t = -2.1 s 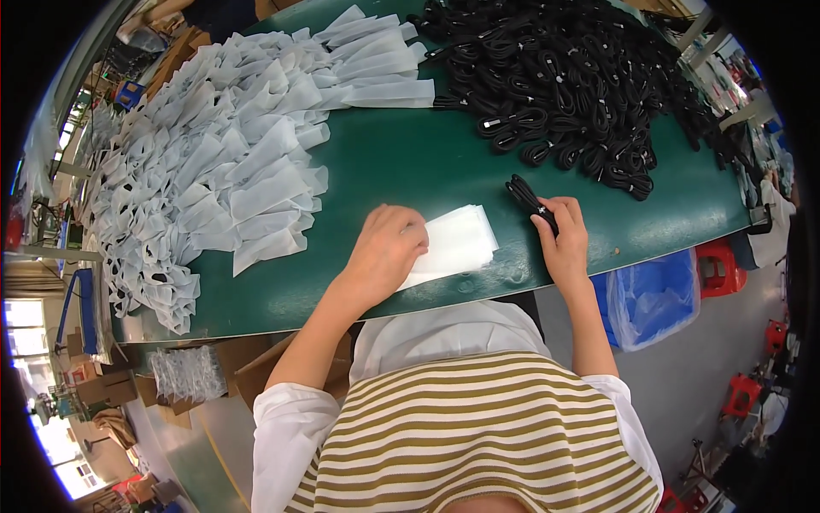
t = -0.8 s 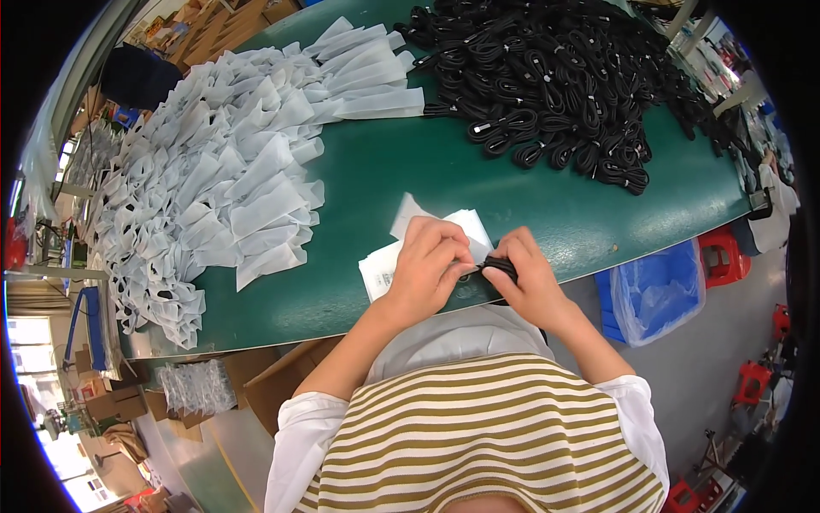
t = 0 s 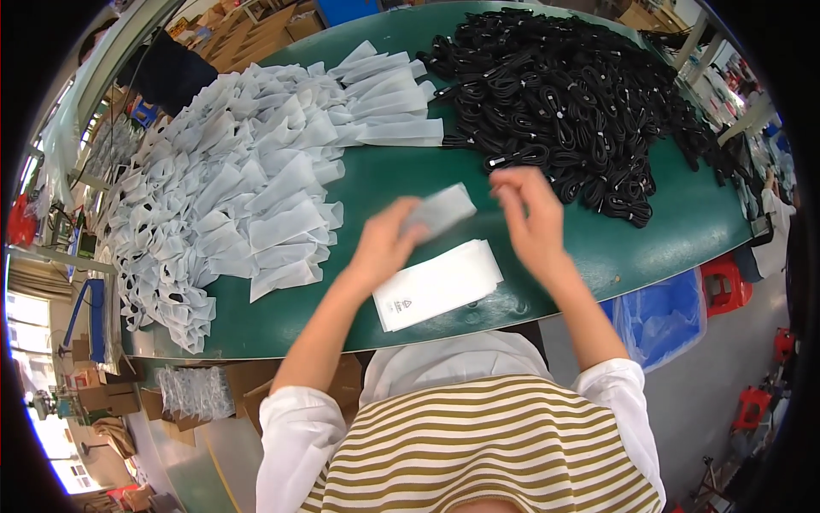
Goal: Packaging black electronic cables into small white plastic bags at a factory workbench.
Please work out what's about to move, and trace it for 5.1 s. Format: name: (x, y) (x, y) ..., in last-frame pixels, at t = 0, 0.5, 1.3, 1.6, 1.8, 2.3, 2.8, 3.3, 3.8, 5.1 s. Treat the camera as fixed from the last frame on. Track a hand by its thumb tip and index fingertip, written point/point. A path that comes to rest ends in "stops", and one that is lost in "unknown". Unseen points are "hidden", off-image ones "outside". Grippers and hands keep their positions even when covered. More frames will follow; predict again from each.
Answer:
small white plastic bag: (438, 212) (392, 143) stops
coiled black cable: hidden (544, 175) (512, 289) (483, 267) (457, 259) hidden hidden hidden hidden hidden
small white plastic bag: (437, 283) (437, 283) (426, 265) (444, 271) (436, 264) (401, 177) (370, 162) stops
coiled black cable: hidden hidden (522, 176) (522, 176) (522, 176) (521, 181) (526, 190) (508, 278) (493, 268) hidden
small white plastic bag: hidden hidden hidden hidden hidden (432, 284) (432, 284) (437, 286) (451, 268) (382, 182)
coiled black cable: hidden hidden hidden hidden hidden hidden hidden (557, 194) (557, 194) (506, 282)
left hand: (424, 234)/(421, 218) (479, 273)/(473, 264) (471, 279)/(471, 277) (459, 263)/(454, 258) (443, 252)/(437, 249) (393, 154)/(388, 152) (477, 286)/(473, 275) (463, 282)/(463, 276) stops
right hand: (504, 191)/(498, 177) (534, 178)/(540, 166) (516, 294)/(515, 285) (486, 279)/(484, 255) (474, 269)/(468, 254) (533, 178)/(528, 159) (527, 202)/(522, 190) (514, 288)/(505, 262) (493, 281)/(490, 257) (525, 290)/(515, 277)

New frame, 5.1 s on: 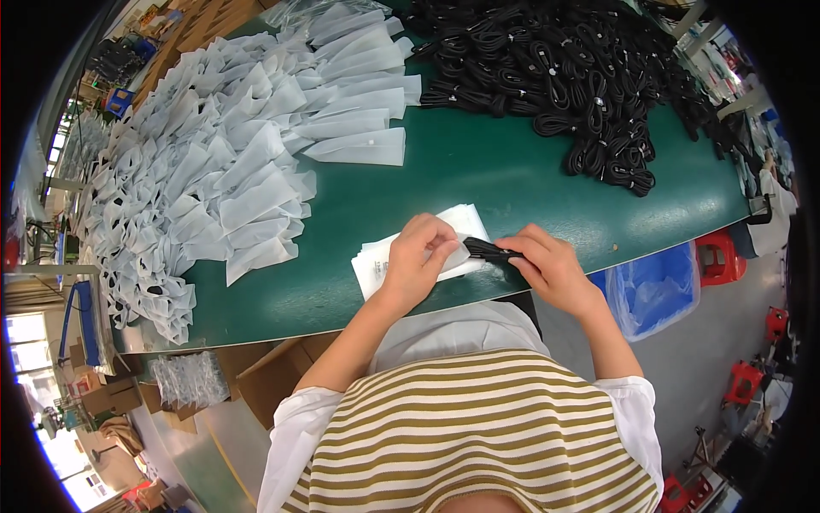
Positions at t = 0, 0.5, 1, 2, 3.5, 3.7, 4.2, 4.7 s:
coiled black cable: (495, 251) (473, 238) (446, 210) hidden hidden hidden hidden hidden
small white plastic bag: (416, 256) (423, 245) (415, 213) (374, 150) (388, 137) (379, 142) stops
left hand: (452, 246)/(450, 243) (444, 239)/(439, 233) (433, 217)/(429, 214) (392, 172)/(378, 109) (385, 157)/(335, 107) (390, 160)/(348, 110) (372, 162)/(356, 131) (464, 240)/(458, 235)
right hand: (516, 259)/(504, 245) (492, 242)/(489, 236) (454, 226)/(451, 213) (480, 141)/(484, 108) (405, 106)/(410, 102) (395, 109)/(401, 107) (475, 137)/(479, 121) (530, 178)/(530, 148)

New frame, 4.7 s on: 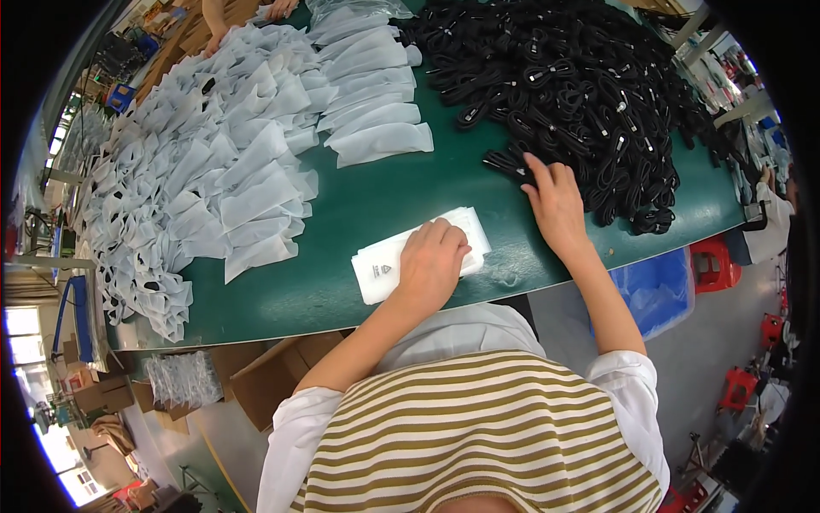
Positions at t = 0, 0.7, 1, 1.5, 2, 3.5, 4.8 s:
coiled black cable: (515, 167) (496, 257) (496, 269) hidden hidden hidden hidden
small white plastic bag: (416, 256) (417, 258) (419, 257) (360, 176) (369, 158) stops
coiled black cable: hidden (524, 200) (524, 200) (523, 199) (519, 220) hidden hidden
small white plastic bag: hidden hidden hidden (422, 254) (417, 255) (383, 178) (383, 178)
coiled black cable: hidden (481, 108) (481, 108) (481, 108) (481, 108) (493, 127) hidden
small white plastic bag: hidden hidden hidden hidden hidden (417, 256) (365, 167)
left hand: (465, 247)/(460, 241) (452, 249)/(449, 245) (464, 258)/(462, 255) (346, 139)/(355, 138) (462, 256)/(458, 249) (461, 259)/(458, 244) (374, 171)/(370, 167)
right hand: (532, 187)/(533, 157) (514, 262)/(508, 248) (500, 271)/(491, 271) (538, 199)/(518, 183) (526, 233)/(519, 218) (492, 133)/(497, 116) (474, 108)/(465, 87)

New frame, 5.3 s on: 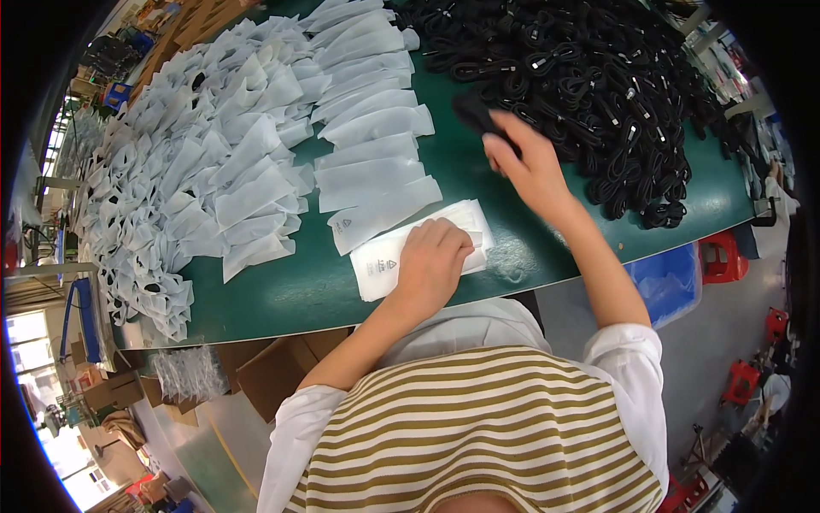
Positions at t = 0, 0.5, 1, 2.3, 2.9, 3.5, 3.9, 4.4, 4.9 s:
small white plastic bag: (384, 213) (384, 213) (384, 213) (384, 213) (386, 150) hidden hidden hidden hidden
coiled black cable: (487, 123) (524, 239) (512, 248) hidden hidden hidden hidden hidden hidden
small white plastic bag: (416, 251) (416, 251) (423, 252) (434, 192) (386, 187) (400, 187) (377, 162) hidden hidden
left hand: (465, 251)/(462, 244) (465, 243)/(466, 241) (457, 245)/(454, 243) (437, 219)/(435, 192) (378, 203)/(381, 109) (392, 194)/(373, 120) (345, 169)/(345, 121) (265, 150)/(238, 104) (447, 250)/(442, 228)
right hand: (486, 142)/(481, 123) (532, 251)/(524, 228) (526, 257)/(516, 233) (479, 172)/(479, 173) (504, 153)/(505, 149) (369, 110)/(373, 104) (340, 111)/(346, 124) (354, 85)/(354, 73) (534, 160)/(520, 127)

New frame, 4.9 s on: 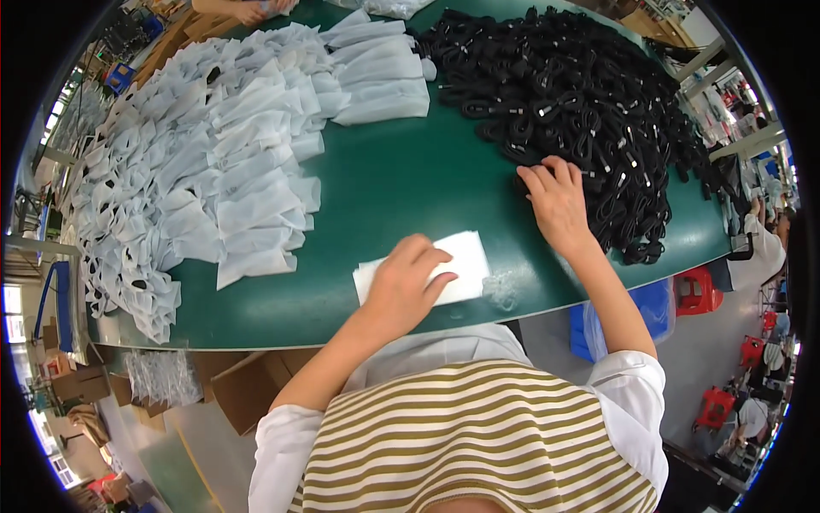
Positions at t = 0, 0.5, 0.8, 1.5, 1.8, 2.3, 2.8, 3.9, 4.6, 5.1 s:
coiled black cable: (538, 185) (526, 247) (500, 276) (482, 268) (425, 241) hidden hidden hidden hidden hidden
small white plastic bag: (423, 269) (421, 275) (422, 277) (417, 256) (427, 243) (391, 182) (391, 182) (391, 182) (384, 180) (397, 139)
coiled black cable: hidden (530, 192) (530, 192) (530, 192) (530, 192) (534, 197) (504, 281) (417, 243) hidden hidden
small white plastic bag: hidden hidden hidden hidden hidden (429, 272) (423, 277) (416, 235) (389, 169) (399, 142)
coiled black cable: hidden hidden hidden hidden hidden hidden hidden hidden (569, 184) (530, 225)
left hand: (447, 278)/(445, 257) (461, 273)/(458, 268) (457, 269)/(453, 268) (453, 263)/(449, 260) (414, 229)/(411, 229) (456, 259)/(453, 239) (459, 278)/(458, 273) (414, 209)/(413, 207) (392, 185)/(410, 166) (464, 275)/(463, 269)
right hand: (529, 198)/(520, 167) (548, 249)/(560, 262) (522, 266)/(537, 276) (470, 287)/(486, 270) (476, 257)/(482, 239) (547, 209)/(546, 193) (516, 285)/(510, 271) (430, 253)/(425, 235) (577, 187)/(583, 175) (551, 238)/(550, 229)

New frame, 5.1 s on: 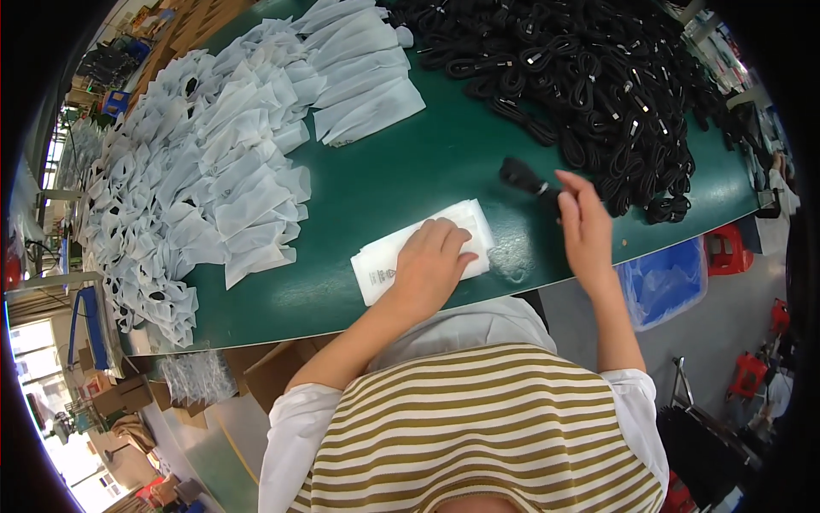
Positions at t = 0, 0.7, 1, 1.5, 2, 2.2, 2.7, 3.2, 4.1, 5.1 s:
coiled black cable: (536, 185) (505, 264) (449, 229) hidden hidden hidden hidden hidden hidden hidden
small white plastic bag: (420, 253) (426, 250) (422, 230) (371, 134) stops
coiled black cable: (523, 121) (523, 121) (523, 121) (530, 129) (515, 248) (505, 262) (499, 262) (461, 242) hidden hidden
small white plastic bag: hidden hidden hidden (429, 252) (419, 254) (420, 256) (415, 236) (425, 235) (368, 171) (368, 171)
coiled black cable: hidden hidden hidden hidden hidden hidden hidden hidden (562, 143) (461, 238)
left hand: (468, 246)/(466, 240) (468, 251)/(465, 249) (432, 228)/(430, 224) (424, 178)/(415, 159) (454, 251)/(453, 246) (455, 246)/(454, 245) (465, 256)/(464, 253) (425, 227)/(422, 226) (468, 250)/(462, 238) (440, 236)/(436, 233)
right hand: (561, 198)/(559, 187) (517, 261)/(513, 243) (473, 256)/(468, 227) (538, 141)/(536, 121) (529, 257)/(523, 240) (520, 270)/(513, 252) (511, 269)/(503, 252) (466, 260)/(461, 235) (571, 158)/(579, 150) (481, 257)/(467, 231)

